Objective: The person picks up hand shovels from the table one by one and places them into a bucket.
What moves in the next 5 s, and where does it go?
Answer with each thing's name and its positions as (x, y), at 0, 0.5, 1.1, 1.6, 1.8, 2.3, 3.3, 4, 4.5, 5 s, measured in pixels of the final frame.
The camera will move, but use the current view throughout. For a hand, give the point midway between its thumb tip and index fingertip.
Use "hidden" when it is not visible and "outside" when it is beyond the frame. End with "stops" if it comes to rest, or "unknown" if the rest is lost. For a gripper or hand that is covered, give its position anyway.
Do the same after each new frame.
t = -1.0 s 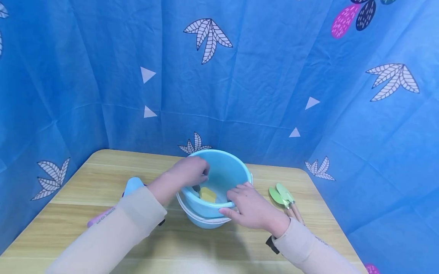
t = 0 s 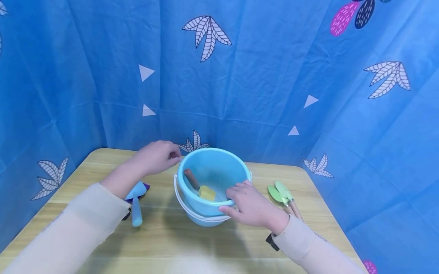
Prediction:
left hand: (177, 161) (161, 167) (150, 184) (140, 200) (138, 203) (131, 212) (132, 221) (135, 220) (141, 212) (146, 206)

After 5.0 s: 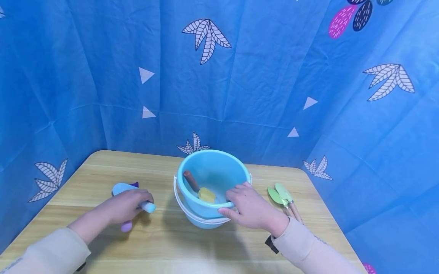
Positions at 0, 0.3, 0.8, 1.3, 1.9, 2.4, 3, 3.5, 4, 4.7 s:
light blue hand shovel: (134, 196) (134, 195) (143, 190) (143, 183) (142, 180) (142, 181) (151, 173) (153, 169) (155, 165) (158, 156)
left hand: (145, 209) (146, 203) (146, 192) (146, 183) (145, 177) (146, 176) (154, 165) (155, 160) (155, 153) (155, 145)

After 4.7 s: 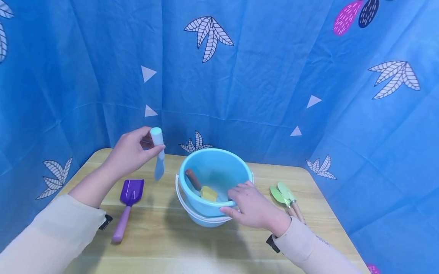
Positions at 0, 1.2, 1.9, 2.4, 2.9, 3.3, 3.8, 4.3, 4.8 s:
light blue hand shovel: (160, 155) (166, 139) (174, 139) (181, 138) (194, 145) (201, 153) (207, 163) (212, 172) (216, 178)
left hand: (157, 143) (160, 129) (171, 130) (176, 128) (191, 137) (199, 144) (207, 152) (213, 160) (218, 166)

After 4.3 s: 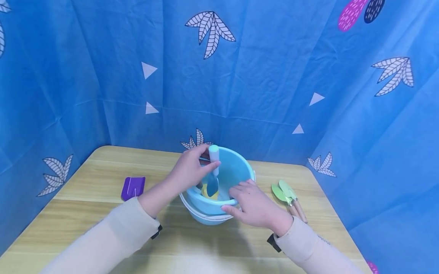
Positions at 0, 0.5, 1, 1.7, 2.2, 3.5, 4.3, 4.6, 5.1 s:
light blue hand shovel: (214, 171) (218, 177) (221, 180) (221, 183) (221, 186) (218, 183) (214, 182) stops
left hand: (215, 159) (220, 165) (223, 170) (223, 174) (222, 178) (215, 174) (212, 172) stops

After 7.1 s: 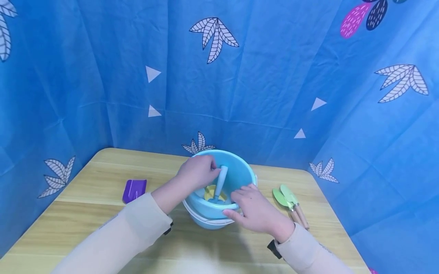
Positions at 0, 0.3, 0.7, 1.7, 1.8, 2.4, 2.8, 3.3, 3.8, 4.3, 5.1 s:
purple hand shovel: (132, 197) (132, 197) (132, 197) (132, 197) (132, 197) (132, 197) (132, 197) (132, 197) (132, 197) (129, 212) (130, 213)
left hand: (214, 171) (209, 172) (197, 170) (166, 173) (163, 174) (145, 188) (140, 194) (132, 202) (129, 208) (127, 214) (123, 222)

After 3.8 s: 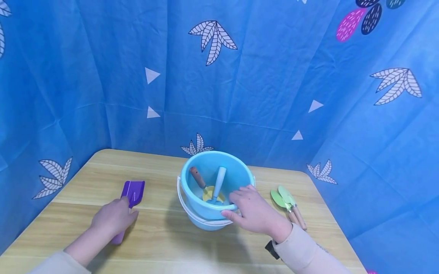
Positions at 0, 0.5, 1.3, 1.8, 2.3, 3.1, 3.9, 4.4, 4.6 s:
purple hand shovel: (130, 207) (129, 208) (129, 208) (126, 208) (125, 207) (125, 203) (129, 194) (133, 191) (134, 190)
left hand: (127, 209) (124, 215) (121, 223) (118, 217) (113, 214) (117, 209) (120, 193) (126, 183) (129, 180)

